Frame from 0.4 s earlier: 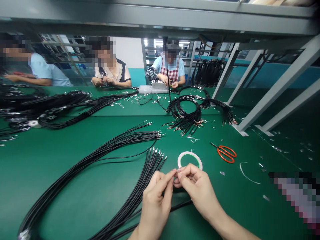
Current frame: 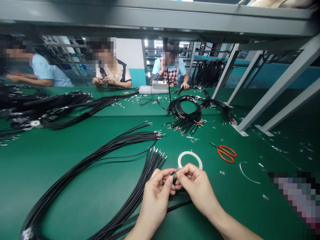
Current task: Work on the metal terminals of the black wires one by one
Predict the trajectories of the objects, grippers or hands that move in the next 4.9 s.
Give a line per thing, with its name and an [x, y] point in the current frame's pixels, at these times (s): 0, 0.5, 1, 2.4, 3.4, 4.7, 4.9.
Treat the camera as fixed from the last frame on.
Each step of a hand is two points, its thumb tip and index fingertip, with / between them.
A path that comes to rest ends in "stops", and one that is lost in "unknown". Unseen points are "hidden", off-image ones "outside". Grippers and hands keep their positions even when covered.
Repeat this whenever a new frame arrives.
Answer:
left hand: [176, 177]/[177, 171] [178, 170]/[174, 170] [175, 170]/[173, 171] [172, 177]/[173, 172] [172, 181]/[178, 170] [172, 180]/[177, 172] [175, 177]/[176, 174]
right hand: [176, 172]/[180, 178] [177, 171]/[178, 176] [176, 171]/[174, 174] [179, 175]/[178, 178] stops

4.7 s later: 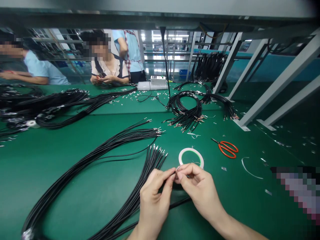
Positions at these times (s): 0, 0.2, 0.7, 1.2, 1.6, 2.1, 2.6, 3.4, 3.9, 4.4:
white-backed foil tape strip: hidden hidden hidden hidden [188, 179] [187, 177] [189, 176] [190, 176] [189, 175] [187, 160]
left hand: [172, 179]/[177, 170] [175, 175]/[176, 172] [176, 175]/[175, 171] [172, 170]/[172, 173] [170, 169]/[170, 172] [175, 171]/[172, 169] [174, 171]/[173, 172] [175, 172]/[175, 180] [175, 174]/[177, 183] [177, 175]/[178, 176]
right hand: [179, 174]/[179, 179] [178, 174]/[179, 178] [177, 173]/[177, 176] [175, 175]/[178, 183] [175, 176]/[170, 173] [176, 175]/[174, 176] [178, 174]/[177, 177] [177, 171]/[177, 177] [176, 173]/[176, 177] [185, 159]/[183, 155]

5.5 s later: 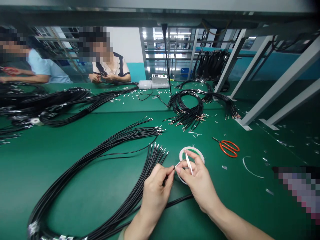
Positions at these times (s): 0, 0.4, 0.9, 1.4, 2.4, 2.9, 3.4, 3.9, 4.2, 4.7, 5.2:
black wire with metal terminal: [174, 168] [174, 168] [174, 169] [174, 170] [172, 169] [172, 169] [173, 169] [173, 171] [172, 169] [172, 177] [172, 192]
white-backed foil tape strip: [189, 163] [189, 163] [188, 163] [187, 162] [188, 163] [190, 163] [190, 163] [189, 162] [190, 161] [186, 159] [185, 157]
left hand: [173, 173]/[176, 171] [173, 174]/[176, 171] [176, 172]/[176, 173] [177, 172]/[177, 173] [177, 172]/[174, 173] [177, 172]/[176, 172] [178, 171]/[176, 173] [179, 173]/[175, 175] [178, 173]/[175, 174] [176, 174]/[178, 178] [182, 180]/[183, 183]
right hand: [178, 165]/[185, 152] [178, 165]/[184, 152] [178, 166]/[184, 151] [178, 165]/[182, 152] [177, 166]/[183, 153] [177, 166]/[184, 152] [178, 165]/[184, 151] [177, 166]/[183, 152] [179, 162]/[184, 150] [177, 166]/[181, 151] [186, 156]/[184, 150]

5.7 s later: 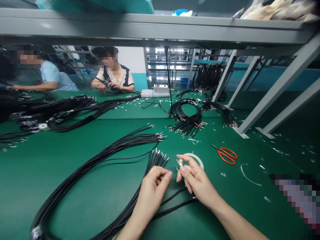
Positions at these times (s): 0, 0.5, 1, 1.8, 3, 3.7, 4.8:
white-backed foil tape strip: [181, 165] [174, 175] [179, 189] [182, 191] [176, 185] [174, 172] [177, 170]
white tape backing scrap: hidden hidden hidden hidden hidden [180, 168] [213, 157]
left hand: [173, 176]/[176, 177] [170, 172]/[172, 172] [171, 174]/[172, 175] [174, 176]/[174, 173] [171, 179]/[172, 168] [172, 176]/[166, 157] [172, 179]/[167, 160]
right hand: [182, 165]/[177, 158] [175, 176]/[172, 166] [176, 175]/[167, 169] [175, 180]/[172, 157] [175, 176]/[171, 172] [185, 165]/[182, 173] [178, 174]/[175, 172]

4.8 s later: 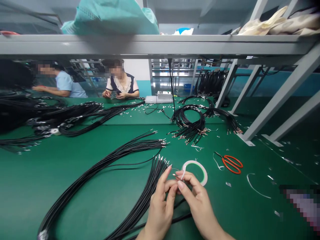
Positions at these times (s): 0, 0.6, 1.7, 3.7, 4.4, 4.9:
black wire with metal terminal: [178, 204] hidden [171, 187] [165, 187] [172, 184] [172, 177]
white-backed foil tape strip: [180, 177] [180, 174] [176, 183] hidden hidden hidden
left hand: [175, 187]/[170, 167] [179, 190]/[173, 169] [173, 187]/[176, 182] [172, 184]/[178, 194] [178, 183]/[181, 197] [176, 180]/[180, 185]
right hand: [181, 182]/[178, 179] [182, 181]/[177, 180] [181, 191]/[176, 194] unknown

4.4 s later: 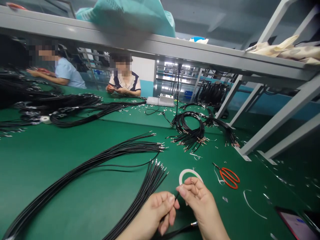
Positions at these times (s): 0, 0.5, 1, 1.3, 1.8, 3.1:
black wire with metal terminal: [177, 196] [175, 189] [169, 179] [176, 182] [176, 194] [178, 195]
left hand: [177, 194]/[178, 210] [175, 190]/[177, 196] [170, 182]/[173, 185] [176, 186]/[179, 190] [183, 202]/[180, 191] [180, 198]/[182, 202]
right hand: [181, 186]/[185, 183] [193, 179]/[187, 180] unknown

